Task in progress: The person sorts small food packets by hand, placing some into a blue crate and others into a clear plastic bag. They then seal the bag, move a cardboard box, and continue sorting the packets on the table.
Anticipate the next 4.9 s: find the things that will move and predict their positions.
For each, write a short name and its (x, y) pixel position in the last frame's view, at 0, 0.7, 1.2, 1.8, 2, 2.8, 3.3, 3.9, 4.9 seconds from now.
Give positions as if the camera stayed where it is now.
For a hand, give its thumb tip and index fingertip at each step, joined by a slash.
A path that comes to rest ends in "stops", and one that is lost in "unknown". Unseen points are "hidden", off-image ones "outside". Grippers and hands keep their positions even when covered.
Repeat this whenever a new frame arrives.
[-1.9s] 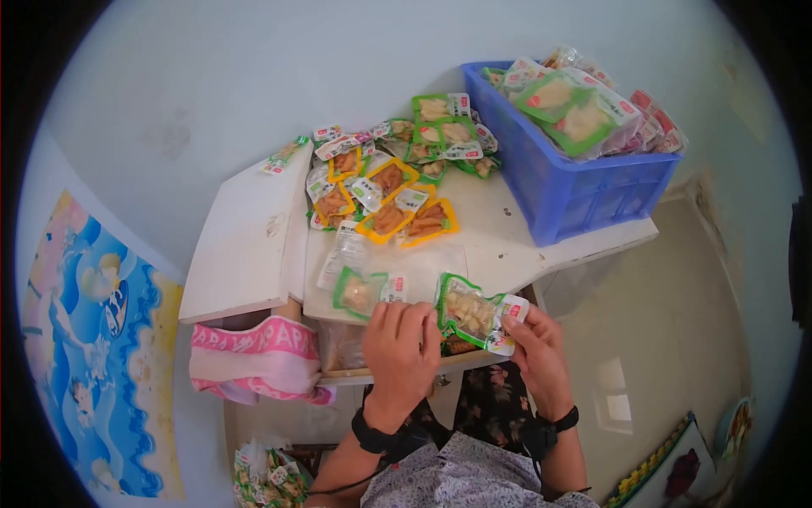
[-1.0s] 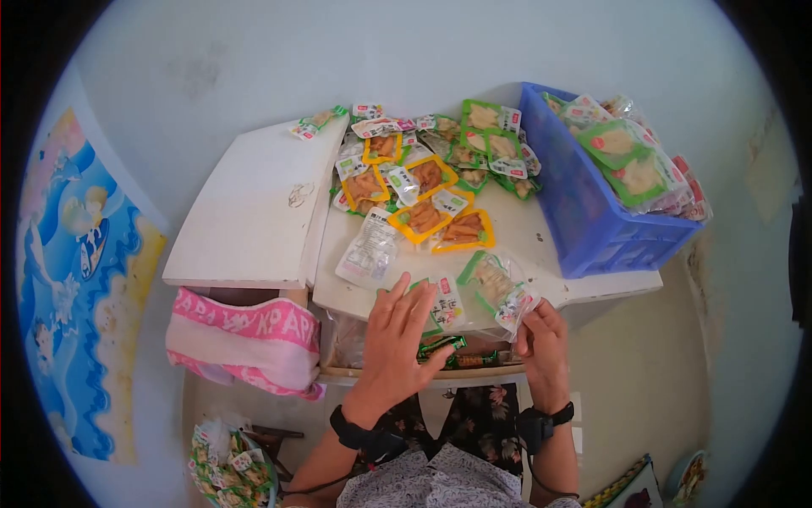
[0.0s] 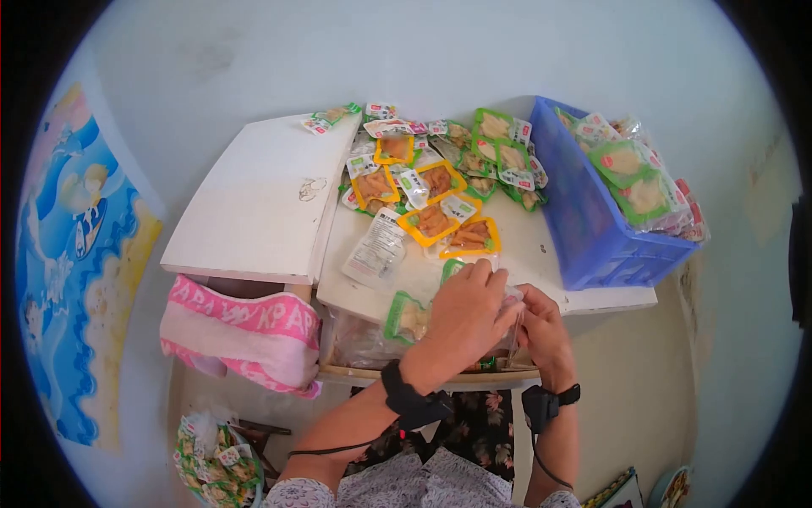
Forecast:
clear plastic zip bag: (441, 302) (420, 305) (409, 302) (428, 271) (445, 276) (457, 278) (470, 286) (485, 290) (517, 296)
green food packet: (414, 320) (404, 325) (396, 323) (407, 287) (379, 283) (439, 302) (448, 312) (445, 308) (430, 306)
green food packet: (457, 272) (447, 287) (442, 283) (445, 262) (455, 269) (453, 260) (458, 271) (446, 263) hidden
left hand: (513, 302)/(501, 274) (531, 284)/(518, 258) (494, 291)/(492, 279) (525, 289)/(527, 277) (442, 276)/(435, 243) (392, 306)/(423, 264) (442, 308)/(452, 270) (446, 317)/(454, 278) (542, 219)/(543, 195)
right hand: (510, 300)/(504, 301) (507, 291)/(500, 277) (491, 295)/(481, 288) (492, 281)/(492, 268) (473, 274)/(474, 263) (486, 259)/(487, 252) (478, 265)/(476, 255) (531, 279)/(527, 270) (525, 281)/(528, 270)

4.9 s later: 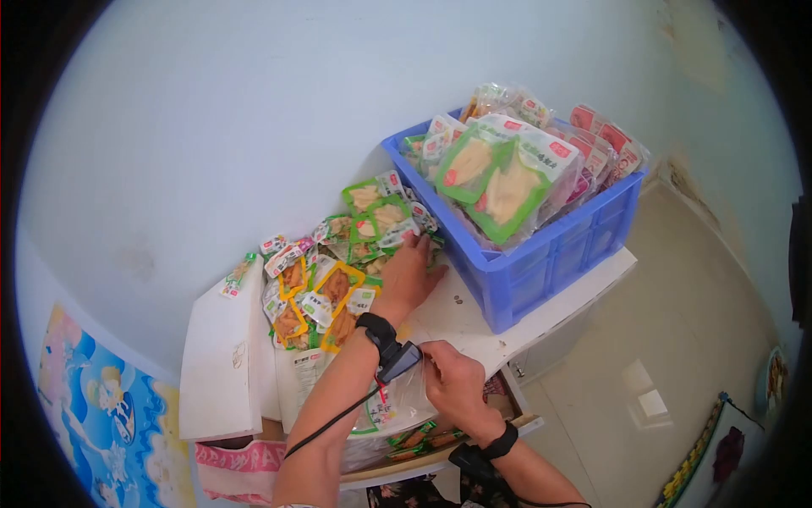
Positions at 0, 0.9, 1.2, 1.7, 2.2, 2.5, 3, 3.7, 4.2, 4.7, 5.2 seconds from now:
clear plastic zip bag: (396, 396) (379, 404) (360, 416) (351, 399) (372, 387) (371, 394) (368, 403) (368, 405) (374, 399) stops
green food packet: (368, 414) (368, 414) (368, 414) (351, 413) (340, 423) (340, 423) (329, 427) hidden hidden hidden hidden
green food packet: hidden (387, 261) (352, 350) (468, 400) (491, 383) (466, 385) (387, 405) (355, 414) (356, 416) (370, 416) (370, 416)
left hand: (442, 268)/(431, 242) (369, 271)/(363, 268) (310, 384)/(317, 370) (366, 446)/(347, 427) (421, 389)/(400, 385) (408, 405)/(403, 406) (426, 427)/(422, 423) (338, 433)/(300, 409) (337, 432)/(300, 407) (367, 319)/(359, 293) (399, 260)/(391, 232)
right hand: (427, 359)/(424, 349) (432, 357)/(431, 341) (452, 345)/(442, 338) (492, 405)/(484, 403) (514, 394)/(509, 387) (488, 396)/(481, 387) (414, 408)/(402, 395) (375, 419)/(374, 398) (426, 386)/(424, 378) (454, 362)/(454, 352) (455, 364)/(454, 352)

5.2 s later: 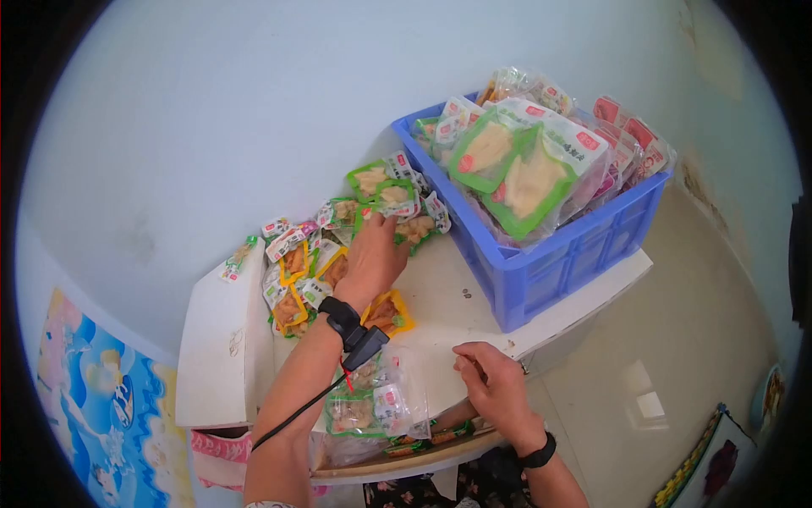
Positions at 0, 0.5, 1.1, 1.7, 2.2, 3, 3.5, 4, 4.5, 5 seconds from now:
clear plastic zip bag: (378, 394) (378, 394) (378, 394) (377, 395) (368, 392) (384, 384) (392, 379) (401, 367) (393, 367) (354, 388)
green food packet: (368, 373) (368, 373) (368, 373) (368, 373) (368, 373) (351, 369) hidden hidden hidden hidden
green food packet: (365, 411) (365, 411) (365, 411) (366, 414) (341, 416) (350, 410) (359, 401) hidden hidden hidden
green food packet: (420, 225) (439, 253) (422, 322) (483, 390) (434, 406) (385, 382) (348, 377) (356, 371) (346, 373) hidden
left hand: (407, 249)/(399, 218) (430, 277)/(422, 254) (389, 332)/(396, 315) (393, 439)/(356, 418) (396, 424)/(388, 423) (394, 433)/(385, 427) (395, 451)/(378, 433) (377, 417)/(355, 385) (371, 426)/(331, 391) (355, 427)/(274, 384)
right hand: (461, 364)/(461, 351) (461, 364)/(460, 353) (475, 344)/(462, 353) (506, 396)/(494, 395) (450, 409)/(448, 413) (399, 389)/(395, 388) (373, 382)/(384, 365) (430, 394)/(459, 350) (397, 376)/(403, 323) (306, 393)/(236, 372)

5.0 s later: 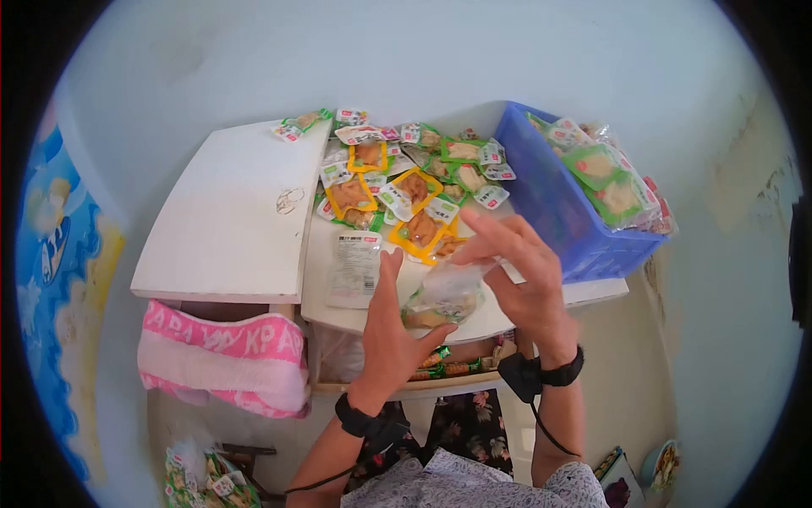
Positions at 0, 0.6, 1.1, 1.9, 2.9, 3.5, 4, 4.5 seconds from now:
clear plastic zip bag: (447, 287) (447, 263) (442, 293) (439, 290) (453, 307) (457, 298) (472, 270) (480, 267)
left hand: (447, 324)/(386, 254) (457, 318)/(429, 271) (447, 351)/(435, 296) (438, 354)/(424, 290) (461, 360)/(428, 283) (451, 309)/(439, 262) (443, 243)/(450, 241) (426, 228)/(428, 224)
right hand: (487, 262)/(468, 209) (467, 313)/(488, 270) (479, 329)/(483, 275) (489, 325)/(487, 270) (492, 320)/(503, 242) (475, 303)/(474, 262) (519, 239)/(508, 237) (544, 221)/(536, 221)

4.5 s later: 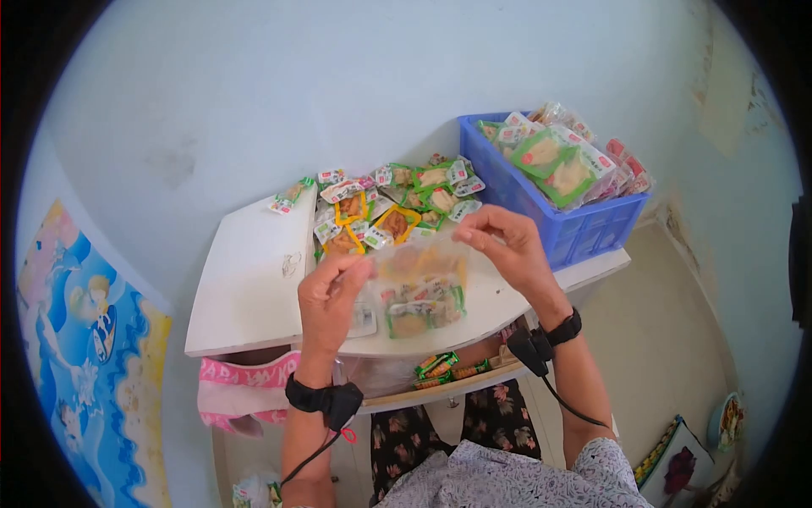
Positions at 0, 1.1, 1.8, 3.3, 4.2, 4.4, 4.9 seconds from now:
clear plastic zip bag: (419, 286) (427, 293) (435, 295) (440, 285) (433, 280) (422, 275) (423, 282)
left hand: (365, 268)/(369, 264) (363, 274)/(369, 267) (416, 258)/(409, 251) (438, 335)/(413, 288) (428, 335)/(408, 291) (425, 327)/(408, 286) (411, 314)/(397, 289)
right hand: (461, 233)/(460, 234) (475, 240)/(467, 240) (477, 244)/(472, 242) (516, 233)/(505, 230) (486, 289)/(477, 264) (462, 286)/(451, 280) (456, 283)/(446, 281)

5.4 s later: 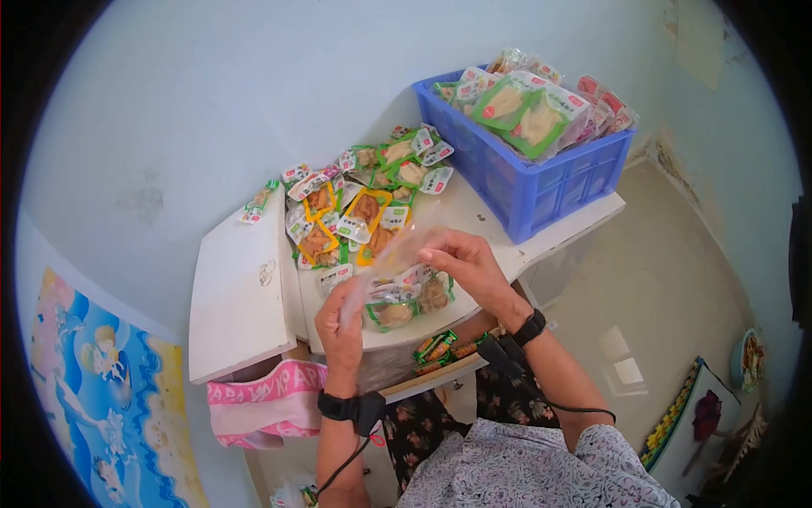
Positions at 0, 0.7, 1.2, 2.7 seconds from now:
clear plastic zip bag: (401, 279) (389, 280) (403, 297) (403, 323)
left hand: (358, 294)/(362, 281) (350, 285)/(322, 257) (375, 310)/(365, 289) (406, 338)/(372, 310)
right hand: (424, 255)/(422, 259) (423, 255)/(440, 258) (436, 254)/(427, 259) (412, 288)/(416, 281)

